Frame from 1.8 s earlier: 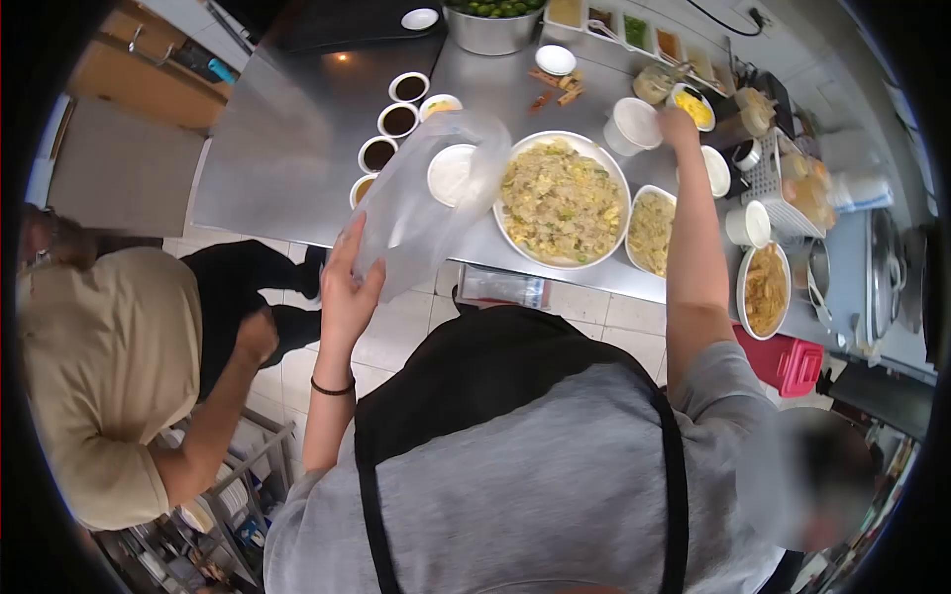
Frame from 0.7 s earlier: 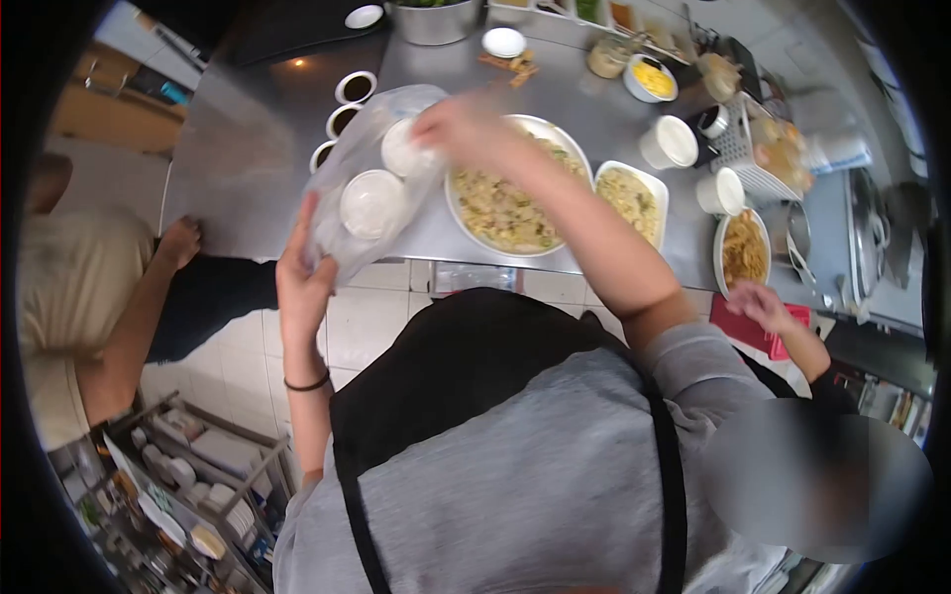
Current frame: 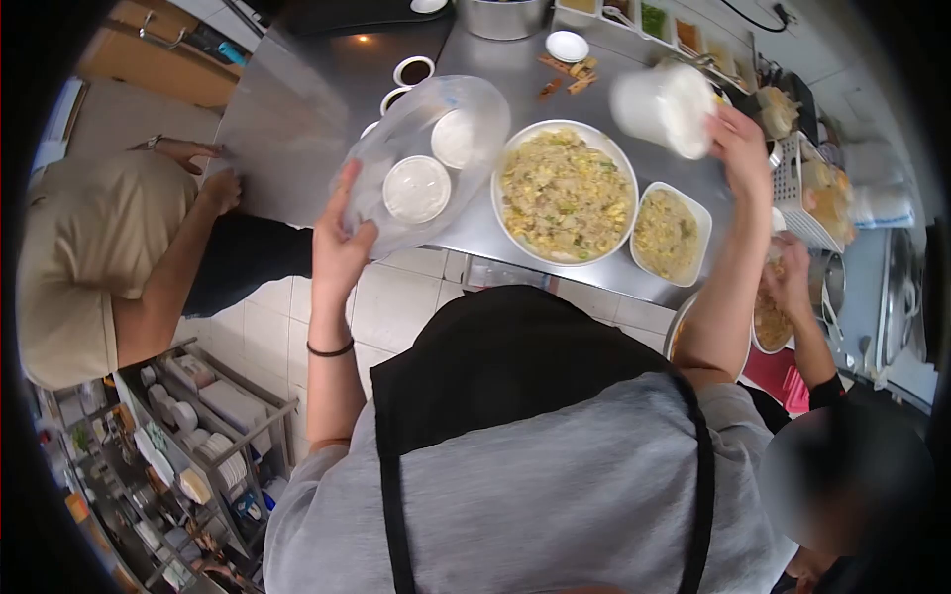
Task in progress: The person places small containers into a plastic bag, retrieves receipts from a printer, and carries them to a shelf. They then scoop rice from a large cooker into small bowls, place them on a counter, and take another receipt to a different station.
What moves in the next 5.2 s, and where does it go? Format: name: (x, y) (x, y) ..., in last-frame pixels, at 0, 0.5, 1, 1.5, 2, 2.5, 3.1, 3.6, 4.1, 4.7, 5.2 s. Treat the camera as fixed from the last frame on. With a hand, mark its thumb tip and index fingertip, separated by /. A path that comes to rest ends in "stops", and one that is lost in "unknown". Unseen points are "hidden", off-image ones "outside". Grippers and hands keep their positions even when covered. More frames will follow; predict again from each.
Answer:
clear plastic bag: (423, 160) (419, 163) (424, 160) (433, 160) (422, 159) (410, 172) (339, 143) (222, 107) (189, 104) (189, 104) hidden
white lidded container: (664, 108) (462, 122) (459, 115) (459, 115) (459, 115) (459, 139) (377, 102) (220, 84) hidden hidden hidden
white lidded container: (776, 221) (776, 221) (776, 221) (567, 58) (372, 196) (355, 229) (182, 309) hidden hidden hidden hidden
left hand: (365, 224)/(358, 161) (356, 222)/(346, 157) (363, 226)/(361, 176) (364, 220)/(345, 174) (337, 216)/(328, 158) (274, 182)/(268, 143) (145, 217)/(146, 182) (120, 183)/(124, 164) (280, 110)/(283, 99) unknown
right hand: (702, 117)/(694, 108) (490, 94)/(491, 93) (696, 112)/(705, 117) (618, 73)/(601, 59) (404, 175)/(411, 162) (535, 93)/(524, 80) outside (201, 2)/(187, 3) unknown

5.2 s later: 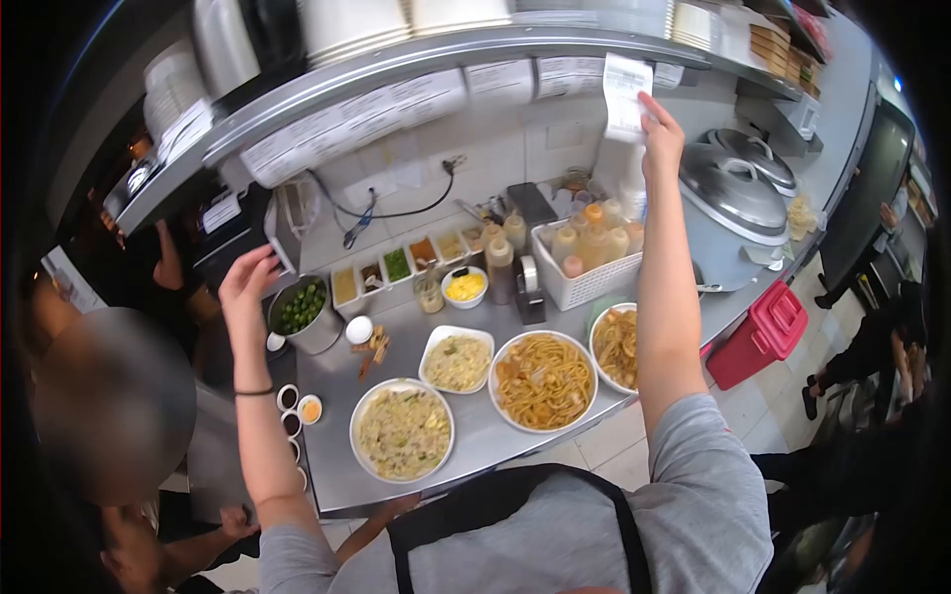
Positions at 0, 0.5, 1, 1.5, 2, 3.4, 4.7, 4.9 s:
printed paper receipt: (627, 95) (674, 90) (671, 76) (626, 72) (626, 72) (626, 72) hidden hidden
printed paper receipt: (221, 214) (221, 214) (221, 209) (184, 228) (181, 323) (205, 366) (407, 335) (411, 343)
printed paper receipt: hidden hidden hidden hidden hidden (202, 224) (683, 87) (683, 104)
left hand: (263, 257)/(266, 244) (204, 276)/(207, 271) (197, 213)/(186, 211) (168, 247)/(156, 241) (170, 329)/(163, 319) (191, 362)/(195, 353) (402, 338)/(402, 326) (409, 346)/(409, 334)
right hand: (642, 111)/(642, 89) (690, 100)/(687, 74) (697, 85)/(703, 73) (340, 278)/(327, 266) (223, 198)/(224, 175) (221, 230)/(216, 214) (697, 100)/(695, 84) (697, 109)/(690, 91)

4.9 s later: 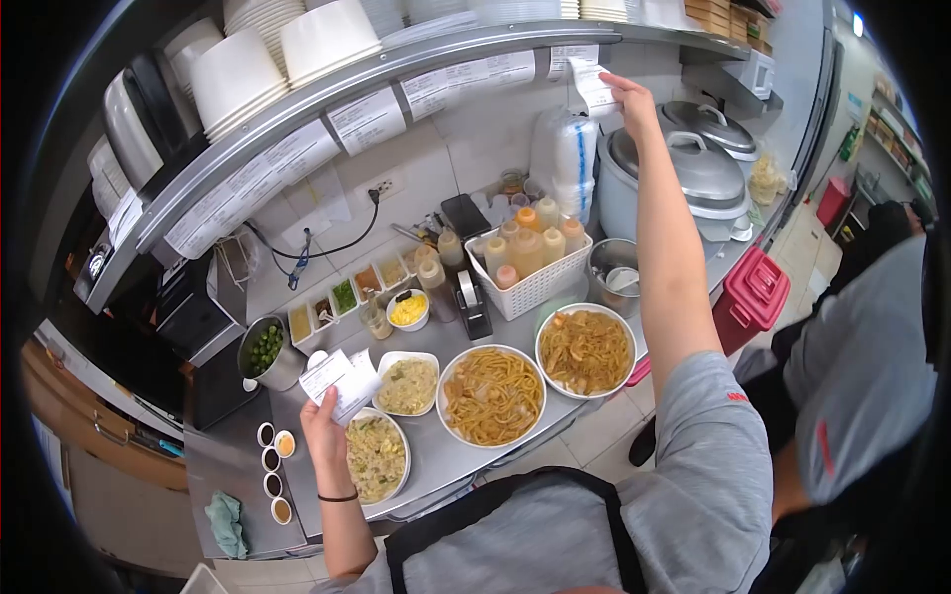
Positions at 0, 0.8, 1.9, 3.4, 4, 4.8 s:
printed paper receipt: (333, 382) (310, 391) (416, 428) hidden hidden hidden
left hand: (331, 385)/(332, 373) (314, 393)/(318, 385) (426, 406)/(431, 369) unknown
right hand: (609, 88)/(600, 70) (605, 65)/(600, 46) (560, 416)/(566, 395) unknown

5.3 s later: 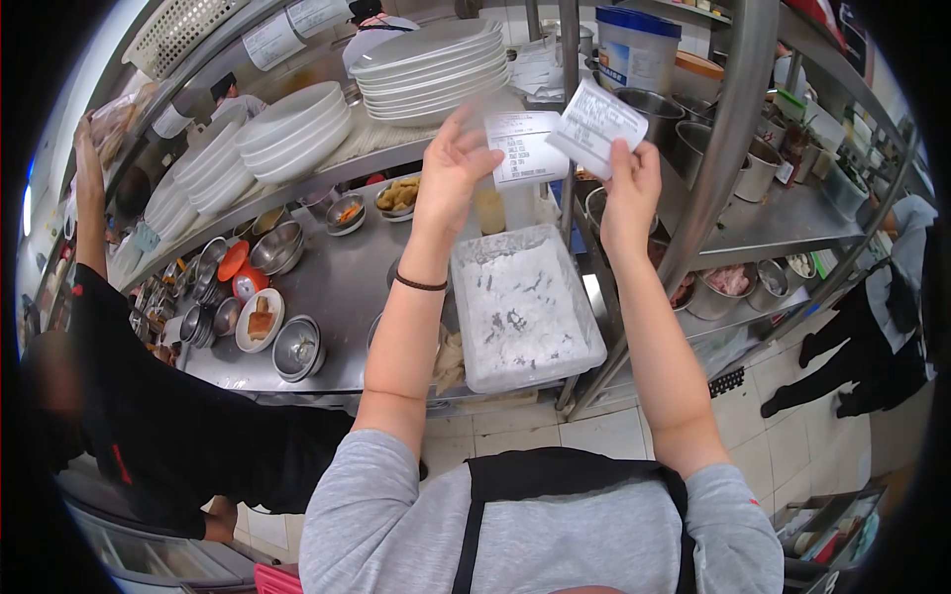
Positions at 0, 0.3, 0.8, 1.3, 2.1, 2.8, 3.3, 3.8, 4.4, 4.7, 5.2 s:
printed paper receipt: (599, 128) (602, 238) (684, 274) (828, 317) (902, 439) (911, 321) (904, 343) (909, 241) (913, 190) (905, 158) hidden
printed paper receipt: (526, 147) (539, 41) outside outside hidden hidden hidden hidden hidden hidden hidden
left hand: (504, 150)/(480, 99) (504, 43)/(500, 6) outside outside outside (597, 21)/(574, 7) (901, 333)/(902, 328) (910, 277)/(903, 264) (901, 249)/(900, 255) (851, 244)/(849, 246) (853, 271)/(850, 272)
right hand: (619, 140)/(614, 142) (622, 250)/(622, 242) (698, 290)/(701, 284) (836, 335)/(837, 331) (903, 446)/(903, 442) (914, 334)/(916, 330) (909, 342)/(911, 331) (911, 249)/(911, 245) (914, 197)/(916, 192) (905, 164)/(906, 159) (908, 161)/(910, 162)

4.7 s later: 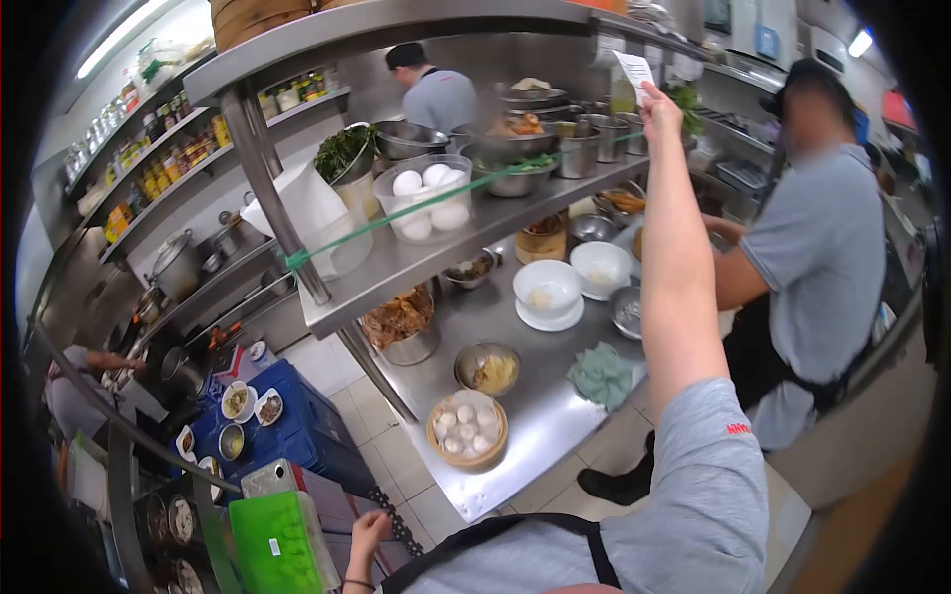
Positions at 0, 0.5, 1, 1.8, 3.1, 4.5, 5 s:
printed paper receipt: (635, 76) (668, 62) hidden hidden hidden hidden hidden
left hand: (386, 513)/(388, 512) (424, 549)/(422, 547) outside unknown
right hand: (640, 94)/(641, 77) (652, 77)/(662, 73) (337, 546)/(342, 552) unknown

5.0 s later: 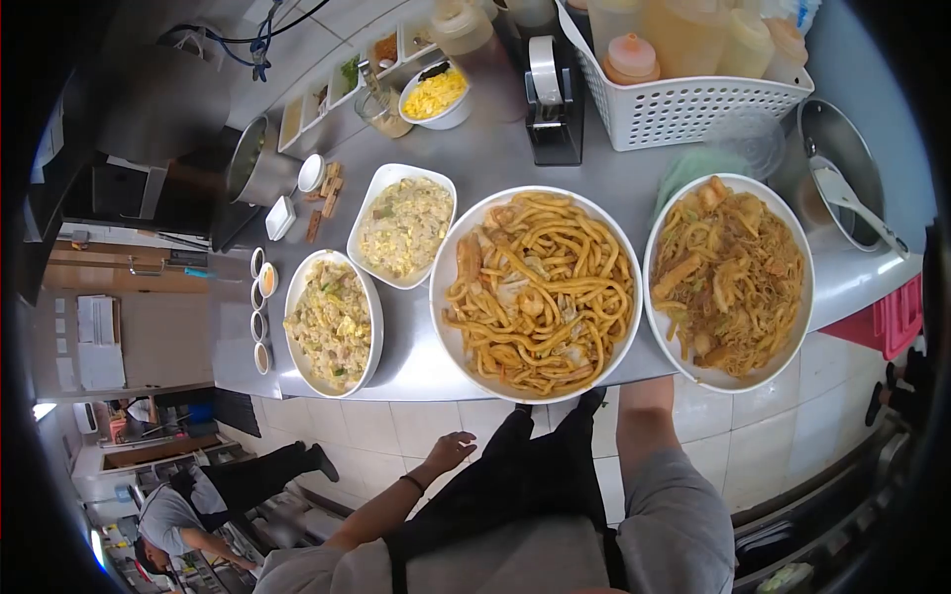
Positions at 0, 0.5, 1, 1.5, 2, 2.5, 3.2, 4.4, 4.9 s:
small white bowls: hidden hidden (656, 398) (724, 557) (834, 482) (906, 315) (920, 262) stops
white rice paddle: (846, 196) (846, 196) (846, 196) (846, 196) (838, 189) (866, 205) (868, 198) (874, 113) hidden
left hand: (475, 443)/(474, 434) (465, 440)/(464, 433) (537, 443)/(541, 434) (718, 528)/(728, 483) (793, 469)/(808, 412) (877, 321)/(869, 288) (885, 292)/(870, 293) unknown
right hand: (642, 347)/(650, 340) (646, 333)/(655, 324) (672, 396)/(684, 382) (740, 527)/(756, 502) (904, 232)/(899, 219) unknown

